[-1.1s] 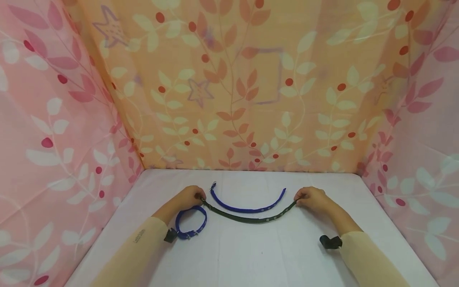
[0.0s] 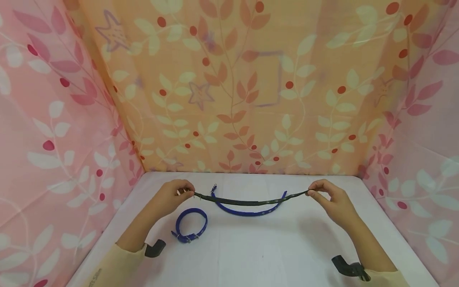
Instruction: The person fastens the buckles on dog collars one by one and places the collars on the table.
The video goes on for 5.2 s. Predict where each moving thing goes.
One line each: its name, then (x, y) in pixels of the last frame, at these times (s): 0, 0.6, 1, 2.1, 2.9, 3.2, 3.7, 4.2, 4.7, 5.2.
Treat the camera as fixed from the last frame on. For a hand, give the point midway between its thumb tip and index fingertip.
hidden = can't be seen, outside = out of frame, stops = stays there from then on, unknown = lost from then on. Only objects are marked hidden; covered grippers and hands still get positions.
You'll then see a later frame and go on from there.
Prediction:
dark green dog collar: (250, 203) (255, 217) (260, 233) (254, 248) (252, 253) (238, 234) (239, 230) (240, 231) (244, 231) (242, 236)
left hand: (193, 195) (203, 194) (221, 210) (232, 218) (237, 220) (224, 207) (229, 207) (236, 213) stops
right hand: (309, 192) (308, 188) (295, 192) (252, 224) (247, 224) (254, 220) (250, 221) (248, 221) (253, 216) (249, 219)

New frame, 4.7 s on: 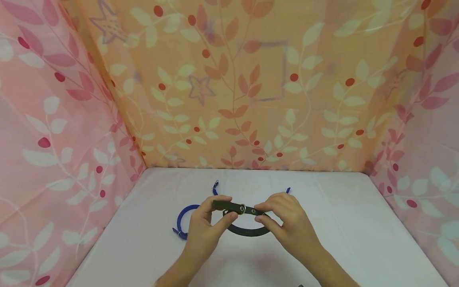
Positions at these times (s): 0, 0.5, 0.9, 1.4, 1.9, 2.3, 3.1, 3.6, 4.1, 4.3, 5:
dark green dog collar: (245, 232) (243, 237) (248, 236) (247, 243) (254, 248) (246, 248) (238, 237) (240, 243) (242, 242) (241, 244) (248, 238)
left hand: (233, 208) (234, 211) (234, 213) (236, 215) (246, 223) (245, 221) (238, 215) (241, 218) (241, 219) (240, 218) (227, 208)
right hand: (254, 217) (250, 220) (248, 220) (245, 222) (255, 214) (257, 211) (262, 216) (257, 222) (249, 222) (247, 222) (254, 221)

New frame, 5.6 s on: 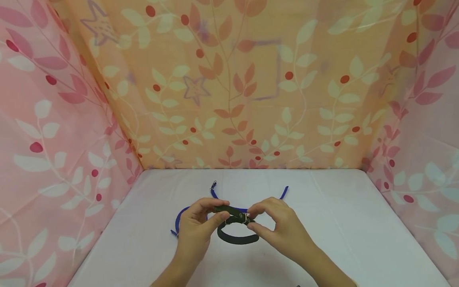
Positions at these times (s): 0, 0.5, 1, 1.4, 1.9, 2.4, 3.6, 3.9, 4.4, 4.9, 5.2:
dark green dog collar: (238, 240) (244, 238) (245, 244) (245, 244) (243, 244) (246, 248) (241, 241) (242, 240) (240, 241) (242, 240) (241, 237)
left hand: (225, 209) (238, 214) (240, 216) (240, 217) (240, 217) (244, 222) (236, 217) (237, 220) stops
right hand: (248, 222) (254, 215) (254, 216) (253, 216) (253, 217) (252, 215) (250, 217) (253, 220) (256, 223) (249, 218) (249, 221)

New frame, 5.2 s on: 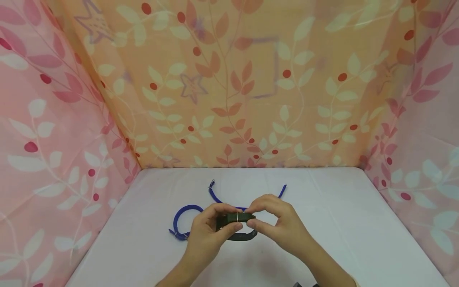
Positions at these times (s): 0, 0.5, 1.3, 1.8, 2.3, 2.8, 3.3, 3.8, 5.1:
dark green dog collar: (239, 236) (239, 234) (243, 237) (245, 214) (245, 210) (244, 207) (244, 204) (243, 202) (237, 214)
left hand: (238, 219) (235, 217) (233, 215) (230, 207) (231, 206) (233, 207) (231, 207) (230, 206) (224, 212)
right hand: (246, 220) (248, 223) (250, 222) (253, 216) (254, 217) (253, 218) (259, 202) (257, 203) (251, 209)

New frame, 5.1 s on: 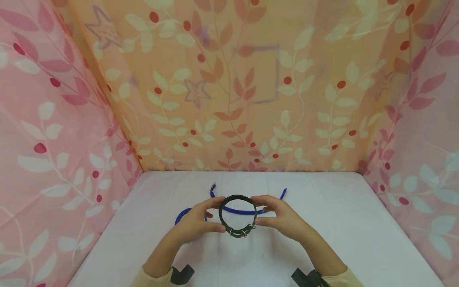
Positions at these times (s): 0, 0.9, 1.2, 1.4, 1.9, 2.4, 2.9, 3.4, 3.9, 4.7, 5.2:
dark green dog collar: (238, 215) (237, 231) (239, 231) (240, 230) (242, 227) stops
left hand: (225, 214) (226, 230) (227, 229) (229, 228) (231, 224) (230, 227) (226, 222) (211, 202) (207, 193) (209, 188) (210, 187)
right hand: (252, 211) (249, 228) (251, 229) (252, 228) (254, 224) (255, 225) (259, 218) (273, 205) (287, 193) stops

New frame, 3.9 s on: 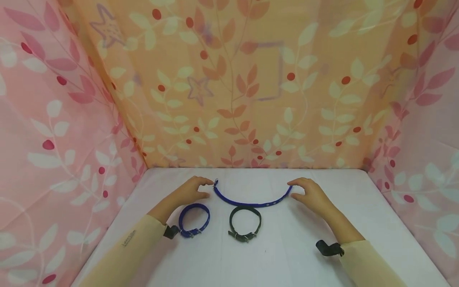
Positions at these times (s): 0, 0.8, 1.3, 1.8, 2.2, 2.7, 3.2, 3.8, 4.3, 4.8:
blue dog collar: (252, 205) (252, 205) (252, 205) (253, 205) (253, 202) (253, 198) (252, 197) (248, 202) (251, 205) (254, 219)
left hand: (210, 190) (212, 185) (213, 184) (214, 187) (208, 187) (206, 181) (202, 178) (194, 187) (194, 186) (202, 180)
right hand: (290, 190) (294, 185) (292, 188) (292, 189) (297, 188) (303, 184) (307, 179) (309, 178) (310, 183) (305, 185)

